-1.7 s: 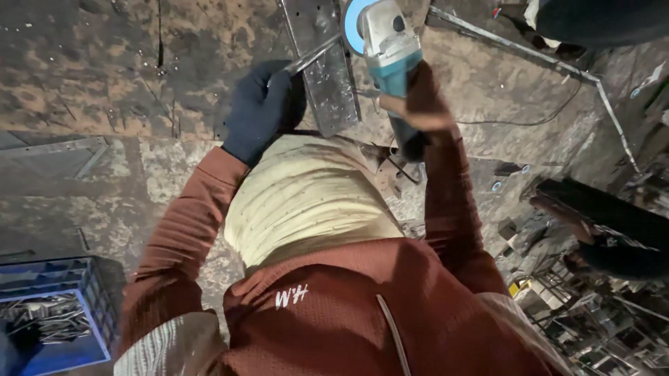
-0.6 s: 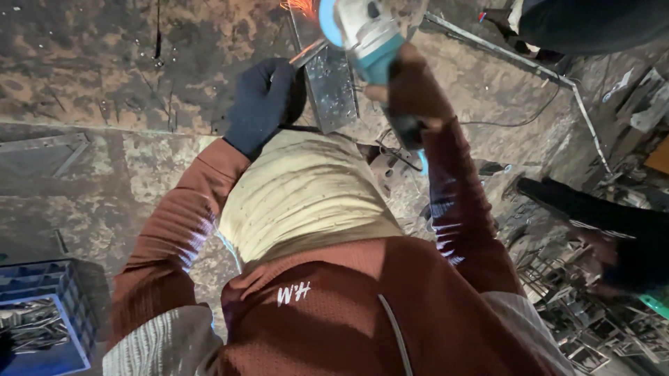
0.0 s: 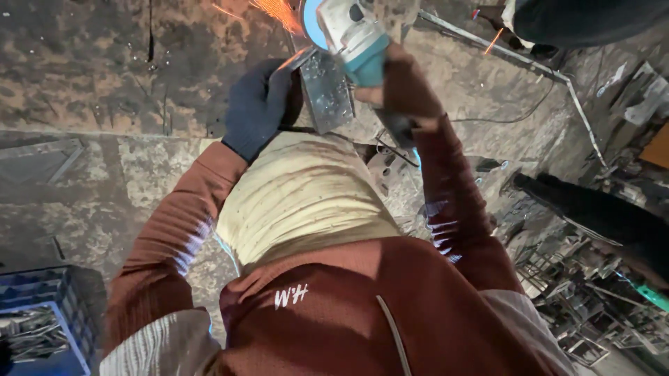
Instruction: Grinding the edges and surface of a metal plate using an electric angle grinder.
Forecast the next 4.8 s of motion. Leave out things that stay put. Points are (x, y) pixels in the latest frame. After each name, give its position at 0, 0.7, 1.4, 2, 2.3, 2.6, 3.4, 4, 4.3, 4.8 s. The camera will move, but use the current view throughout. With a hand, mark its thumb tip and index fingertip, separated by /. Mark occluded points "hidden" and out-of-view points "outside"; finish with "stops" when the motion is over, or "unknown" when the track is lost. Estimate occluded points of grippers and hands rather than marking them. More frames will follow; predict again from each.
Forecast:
teal angle grinder with blue disc: (368, 61) (385, 56) (368, 76) (373, 72) (367, 73) (392, 59) (385, 114) (364, 113) stops
short steel rod: (297, 60) (315, 54) (313, 64) (315, 58) (309, 61) (318, 49) (317, 55) (311, 57) stops
left hand: (285, 70)/(293, 72) (292, 75)/(296, 64) (299, 80)/(298, 59) (298, 75)/(301, 66) (292, 73)/(295, 95) (289, 70)/(301, 90) (293, 66)/(291, 54) (292, 70)/(293, 59) (296, 70)/(296, 58) (285, 62)/(290, 60)
right hand: (358, 92)/(367, 41) (370, 81)/(386, 50) (358, 105)/(375, 54) (359, 102)/(369, 62) (353, 109)/(369, 71) (370, 86)/(385, 50) (375, 137)/(382, 98) (352, 137)/(359, 96) (355, 130)/(362, 89) (354, 131)/(358, 95)

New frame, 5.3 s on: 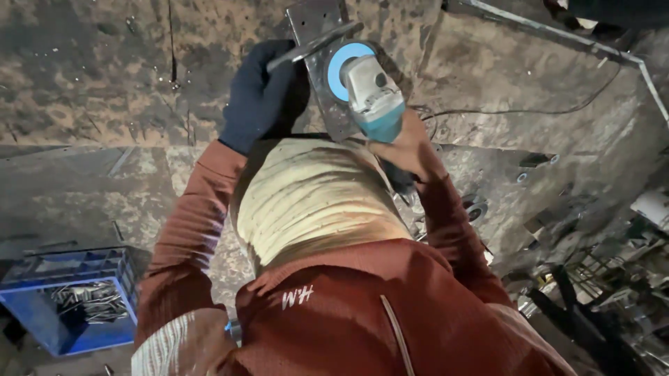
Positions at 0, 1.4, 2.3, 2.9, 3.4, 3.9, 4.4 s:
teal angle grinder with blue disc: (382, 119) (382, 110) (379, 94) (380, 125) (377, 113) (376, 114) (415, 101)
short steel rod: (314, 46) (301, 51) (294, 54) (297, 76) (295, 83) (285, 71) (221, 82)
left hand: (287, 64)/(294, 55) (278, 66)/(277, 51) (271, 70)/(275, 68) (277, 92)/(281, 77) (269, 92)/(278, 86) (244, 71)/(283, 104) (195, 143)/(198, 115)
right hand: (370, 147)/(374, 111) (371, 142)/(367, 114) (364, 124)/(371, 95) (370, 155)/(375, 124) (365, 141)/(376, 98) (366, 144)/(371, 113) (386, 136)/(390, 108)

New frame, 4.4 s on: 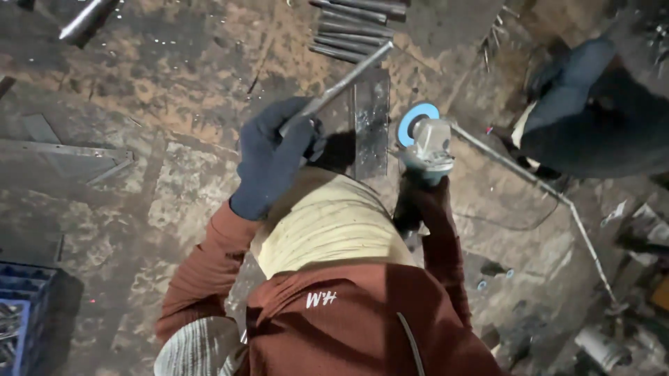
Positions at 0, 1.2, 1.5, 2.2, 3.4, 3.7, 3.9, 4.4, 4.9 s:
teal angle grinder with blue disc: (426, 169) (391, 153) (389, 156) (406, 113) (439, 113) stops
short steel rod: (337, 89) (271, 91) (264, 84) (189, 29) outside stops
left hand: (304, 122)/(311, 105) (227, 157)/(216, 146) (220, 144)/(210, 141) (160, 43)/(178, 58) (126, 98)/(125, 75) (223, 124)/(224, 106) (203, 147)/(205, 135) (221, 186)/(223, 176) (223, 211)/(225, 202)
right hand: (403, 188)/(410, 168) (380, 173)/(385, 154) (379, 170)/(389, 149) (388, 123)/(399, 108) (511, 169)/(533, 147) (523, 214)/(536, 193) (481, 190)/(487, 177) (464, 219)/(463, 208) (444, 243)/(437, 235)

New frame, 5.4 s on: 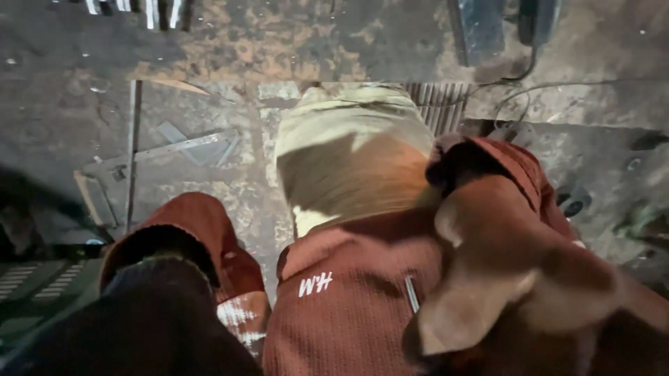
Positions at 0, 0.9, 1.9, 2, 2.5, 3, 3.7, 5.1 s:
teal angle grinder with blue disc: (538, 16) (538, 16) (538, 16) (538, 16) (538, 16) (538, 16) (538, 16) outside
clear safety glasses: hidden (398, 221) (469, 106) (458, 116) (473, 45) hidden hidden hidden
left hand: (244, 174)/(243, 166) (392, 223)/(384, 205) (450, 89)/(456, 75) (462, 90)/(466, 73) (415, 97)/(407, 77) (373, 88)/(366, 72) (370, 76)/(362, 60) (456, 58)/(455, 48)
right hand: (458, 223)/(425, 224) (416, 172)/(408, 167) (489, 101)/(482, 97) (478, 112)/(471, 113) (469, 68)/(467, 71) (464, 35)/(469, 36) outside outside

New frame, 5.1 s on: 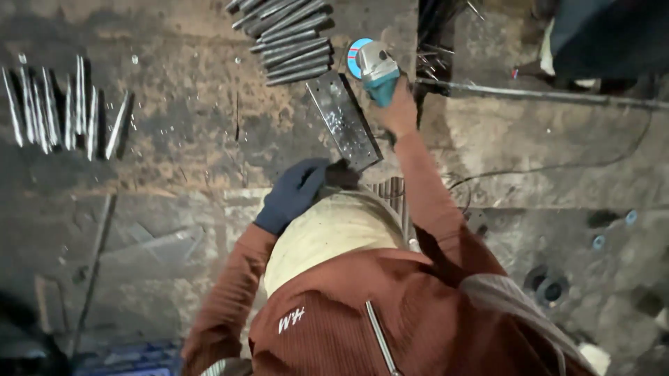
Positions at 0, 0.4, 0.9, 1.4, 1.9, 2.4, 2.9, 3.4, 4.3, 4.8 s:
teal angle grinder with blue disc: (383, 88) (388, 94) (388, 112) (387, 104) (398, 96) (443, 114) (427, 142) (418, 148) (397, 114) (390, 118)
left hand: (318, 173)/(322, 164) (364, 133)/(369, 124) (371, 110)/(375, 99) (380, 108)/(390, 98) (375, 106)/(384, 99) (211, 24)/(205, 25) (255, 19)/(250, 20) (317, 135)/(323, 140) (323, 134)/(326, 136) (324, 134)/(326, 134)
right hand: (370, 102)/(400, 72) (376, 111)/(380, 93) (376, 132)/(375, 101) (363, 124)/(369, 97) (382, 120)/(386, 95) (418, 133)/(426, 110) (409, 157)/(428, 132) (403, 165)/(407, 140) (380, 136)/(392, 99) (376, 142)/(387, 102)

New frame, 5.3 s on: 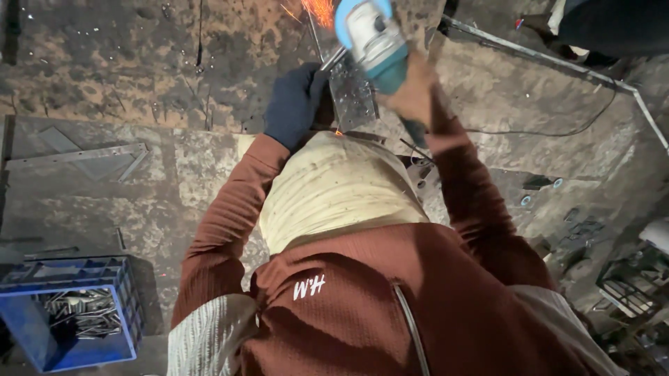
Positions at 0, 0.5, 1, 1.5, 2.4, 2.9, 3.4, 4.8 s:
teal angle grinder with blue disc: (385, 67) (384, 73) (381, 87) (377, 90) (380, 82) (377, 74) (378, 74) (389, 58)
left hand: (324, 73)/(324, 71) (325, 69)/(322, 80) (328, 73)/(325, 89) (327, 72)/(325, 86) (325, 70)/(327, 88) (323, 67)/(324, 89) (317, 66)/(319, 86) (313, 67)/(315, 89)
right hand: (372, 96)/(398, 42) (374, 100)/(398, 47) (375, 111)/(398, 57) (373, 116)/(399, 63) (375, 107)/(400, 57) (373, 101)/(393, 44) (371, 103)/(386, 53) (375, 91)/(392, 36)

